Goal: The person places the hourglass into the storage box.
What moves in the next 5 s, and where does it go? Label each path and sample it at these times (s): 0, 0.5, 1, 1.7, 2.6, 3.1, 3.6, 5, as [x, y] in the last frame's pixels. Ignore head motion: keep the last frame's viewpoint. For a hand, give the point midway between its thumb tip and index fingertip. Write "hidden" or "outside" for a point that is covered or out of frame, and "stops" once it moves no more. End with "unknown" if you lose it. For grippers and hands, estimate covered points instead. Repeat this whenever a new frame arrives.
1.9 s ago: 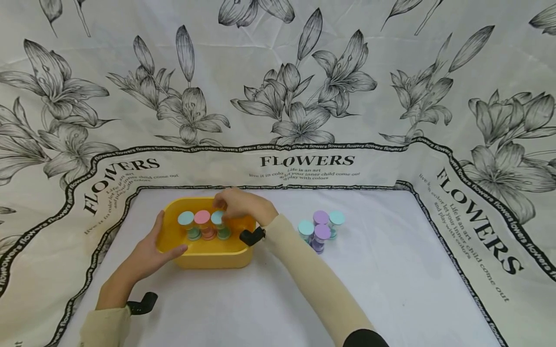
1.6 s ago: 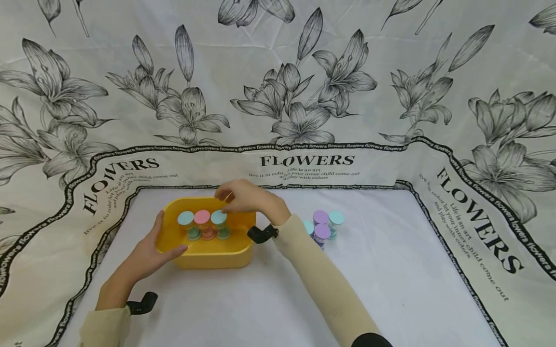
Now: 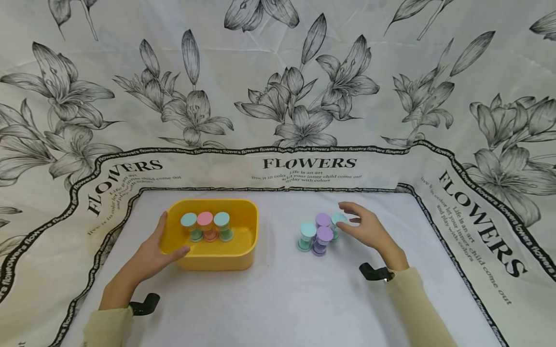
teal hourglass: [336, 227] [336, 227] [337, 227] [337, 226] [338, 227] [342, 213] [338, 201] hidden
right hand: [345, 212] [347, 219] [347, 221] [346, 221] [348, 220] [352, 206] [347, 196] unknown

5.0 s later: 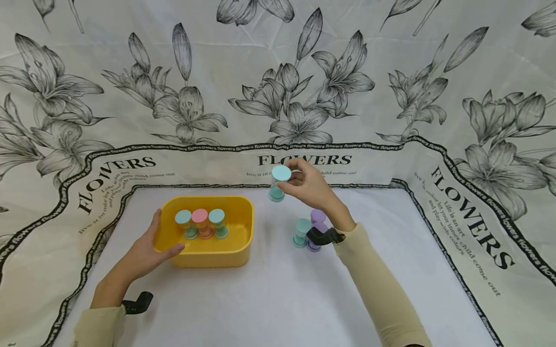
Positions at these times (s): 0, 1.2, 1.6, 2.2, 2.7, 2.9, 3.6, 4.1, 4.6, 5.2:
teal hourglass: hidden [222, 198] [205, 203] [193, 217] [186, 228] [186, 232] [186, 237] [183, 243] stops

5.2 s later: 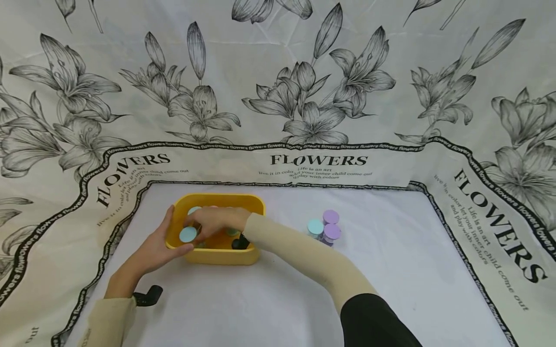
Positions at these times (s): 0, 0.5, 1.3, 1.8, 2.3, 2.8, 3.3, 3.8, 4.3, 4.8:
purple hourglass: [330, 235] [330, 235] [330, 235] [330, 235] [330, 235] [330, 235] [332, 242] [333, 243] [335, 243] [336, 249]
left hand: [192, 224] [190, 219] [190, 204] stops
right hand: [198, 237] [208, 221] [267, 186] [326, 198] [347, 208] [347, 225] [341, 235] [340, 235] stops

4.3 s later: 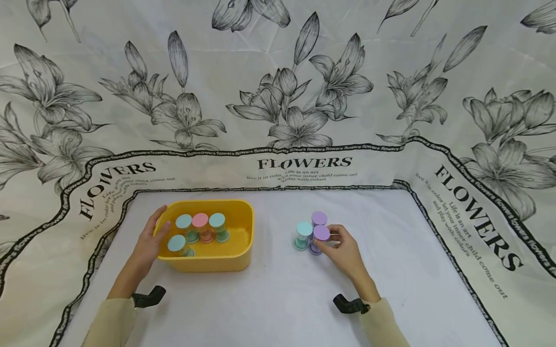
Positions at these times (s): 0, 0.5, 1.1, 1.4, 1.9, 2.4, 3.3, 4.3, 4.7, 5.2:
purple hourglass: [319, 241] [321, 246] [317, 247] [310, 250] [295, 240] [279, 223] [215, 202] [193, 221] [190, 231] [192, 238]
right hand: [328, 235] [330, 239] [325, 240] [317, 242] [303, 234] [287, 216] [220, 194] [195, 216] [194, 225] [197, 232]

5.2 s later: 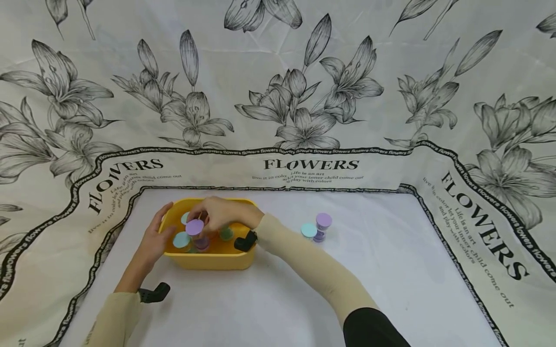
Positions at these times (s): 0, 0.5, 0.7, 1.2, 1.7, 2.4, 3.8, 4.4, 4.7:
right hand: [203, 230] [205, 233] [205, 235] [205, 239] [207, 241] [208, 229] [294, 186] [337, 203] [339, 214]

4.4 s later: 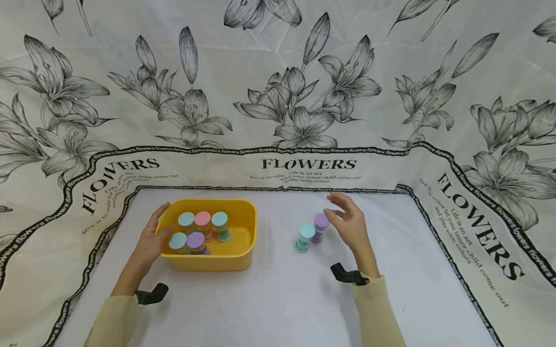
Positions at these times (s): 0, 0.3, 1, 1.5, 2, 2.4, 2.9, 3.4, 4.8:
purple hourglass: [319, 227] [319, 227] [319, 229] [319, 229] [319, 228] [319, 228] [322, 226] [326, 221] [306, 195]
right hand: [335, 202] [337, 212] [330, 222] [328, 222] [329, 221] [328, 221] [331, 218] [336, 213] [315, 189]

